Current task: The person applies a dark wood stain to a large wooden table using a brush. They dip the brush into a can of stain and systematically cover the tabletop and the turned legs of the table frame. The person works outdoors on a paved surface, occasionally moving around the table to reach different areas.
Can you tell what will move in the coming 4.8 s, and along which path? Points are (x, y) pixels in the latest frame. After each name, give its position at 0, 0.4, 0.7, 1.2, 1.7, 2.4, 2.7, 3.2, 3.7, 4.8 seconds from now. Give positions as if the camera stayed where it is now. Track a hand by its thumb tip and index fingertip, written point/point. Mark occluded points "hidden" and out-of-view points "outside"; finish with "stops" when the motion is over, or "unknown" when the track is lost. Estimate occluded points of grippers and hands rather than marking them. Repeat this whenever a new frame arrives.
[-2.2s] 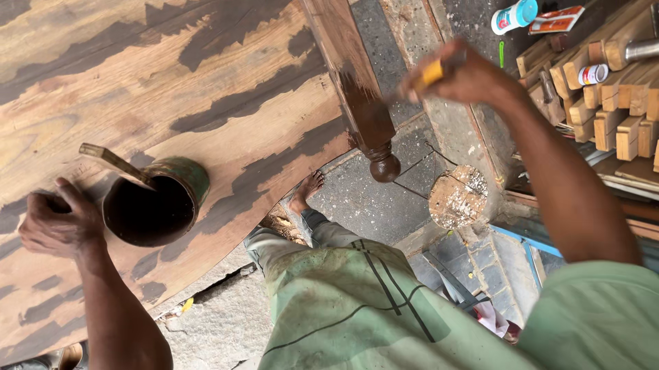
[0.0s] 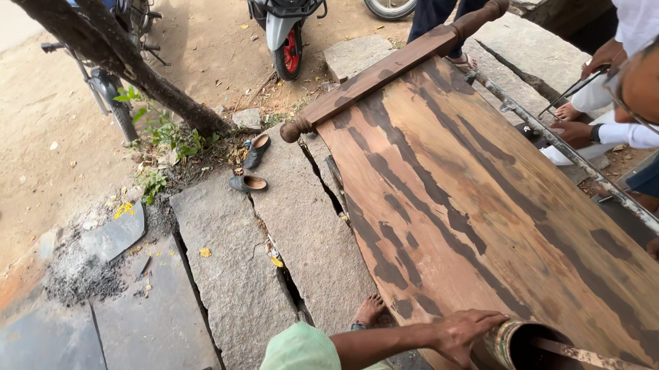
green stain can: (520, 349) (540, 353) (528, 359) outside outside outside outside outside outside outside
wooden stirring stick: (587, 356) (593, 347) outside outside outside outside outside outside outside outside
left hand: outside/(506, 317) outside/(548, 328) outside/(545, 326) outside/(551, 336) outside/(550, 353) outside/(542, 361) outside outside outside outside
right hand: (579, 338)/(599, 326) (595, 350)/(620, 340) outside outside outside outside outside outside outside outside

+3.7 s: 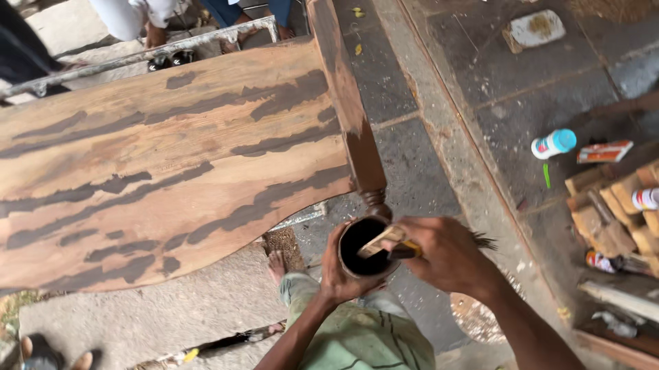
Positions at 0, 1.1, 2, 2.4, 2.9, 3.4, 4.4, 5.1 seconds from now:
yellow-handled paintbrush: (422, 248) (278, 66) (246, 91) (279, 32) (344, 26) (397, 121) outside outside
green stain can: (368, 248) (259, 134) (266, 132) stops
wooden stirring stick: (381, 242) (207, 123) (254, 32) stops
left hand: (387, 269)/(348, 218) (283, 127)/(233, 148) (473, 217)/(484, 239) (477, 160)/(477, 173) (449, 184)/(446, 194) (455, 172)/(449, 183) (445, 176)/(439, 186) (424, 161)/(417, 170)
right hand: (388, 244)/(395, 228) (273, 71)/(270, 63) (238, 90)/(231, 70) (281, 14)/(278, 20) (339, 31)/(334, 24) (393, 118)/(390, 113) outside outside

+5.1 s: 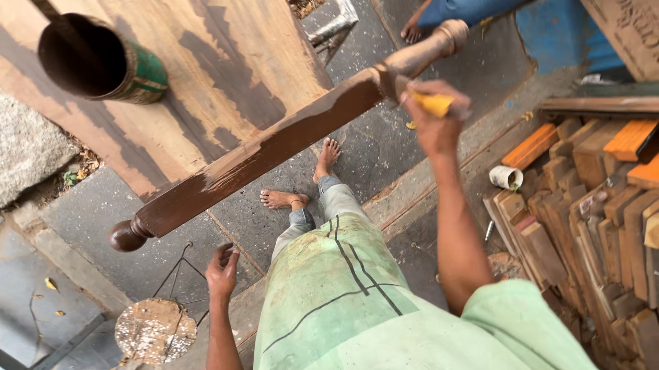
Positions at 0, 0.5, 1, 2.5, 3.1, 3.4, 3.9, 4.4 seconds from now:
yellow-handled paintbrush: (420, 97) (378, 146) (350, 108) (216, 192) (153, 231) (260, 124) (196, 150) (247, 88)
left hand: (236, 252)/(230, 245) (236, 277)/(230, 272) (242, 242)/(235, 235) (233, 269)/(227, 265) (153, 307)/(152, 305) (184, 283)/(181, 276) (167, 297)/(167, 294) (154, 300)/(150, 298)
right hand: (398, 95)/(402, 91) (372, 135)/(376, 131) (343, 109)/(344, 110) (228, 200)/(219, 183) (160, 221)/(164, 215) (242, 125)/(256, 119) (182, 167)/(194, 160) (245, 110)/(250, 102)

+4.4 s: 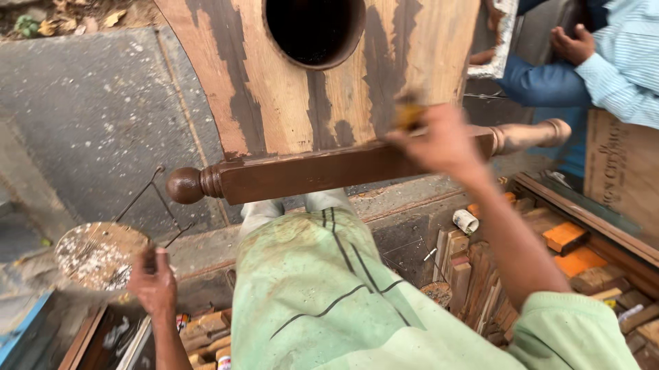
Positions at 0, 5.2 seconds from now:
yellow-handled paintbrush: (408, 116) (520, 95)
right hand: (396, 136)/(399, 128) (498, 102)/(506, 101)

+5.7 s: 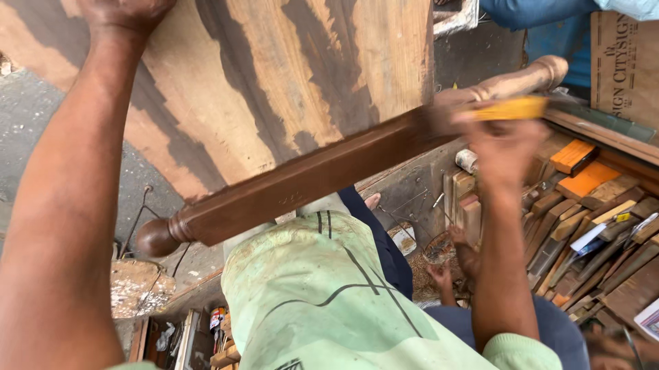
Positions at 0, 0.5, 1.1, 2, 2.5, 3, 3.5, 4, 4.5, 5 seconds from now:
yellow-handled paintbrush: (489, 111) (221, 256) (264, 258) (295, 250) (480, 193) (543, 56) (536, 172) (553, 101) (529, 152) (531, 144)
right hand: (452, 113)/(460, 107) (237, 271)/(237, 245) (274, 249)/(272, 240) (300, 240)/(308, 231) (473, 188)/(480, 181) (529, 62)/(540, 58) (526, 162)/(536, 155) (539, 110)/(546, 100) (522, 145)/(530, 133) (522, 146)/(529, 138)

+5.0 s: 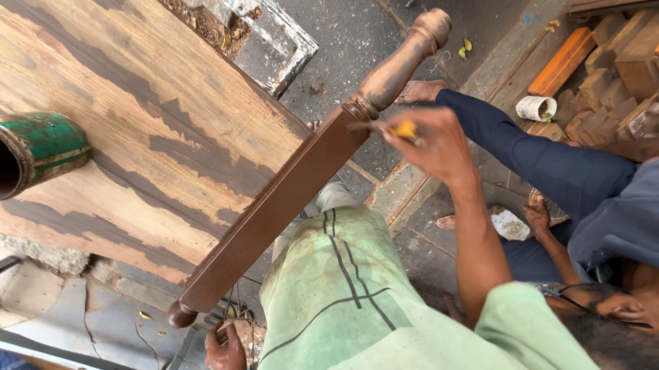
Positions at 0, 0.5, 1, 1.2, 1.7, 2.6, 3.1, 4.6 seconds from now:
yellow-handled paintbrush: (396, 129) (426, 160) (420, 159) (419, 160) (431, 124) (437, 122) (326, 27) (363, 102)
left hand: (229, 321)/(221, 320) (252, 298)/(245, 291) (366, 48)/(349, 78) (352, 53)/(342, 84) (324, 48)/(319, 76) (302, 42)/(312, 71) (277, 32)/(296, 60) (306, 51)/(317, 81)
right hand: (389, 136)/(391, 125) (419, 161)/(424, 154) (417, 166)/(423, 158) (415, 167)/(420, 158) (421, 125)/(424, 118) (420, 122)/(421, 113) (332, 51)/(344, 43) (365, 104)/(367, 93)

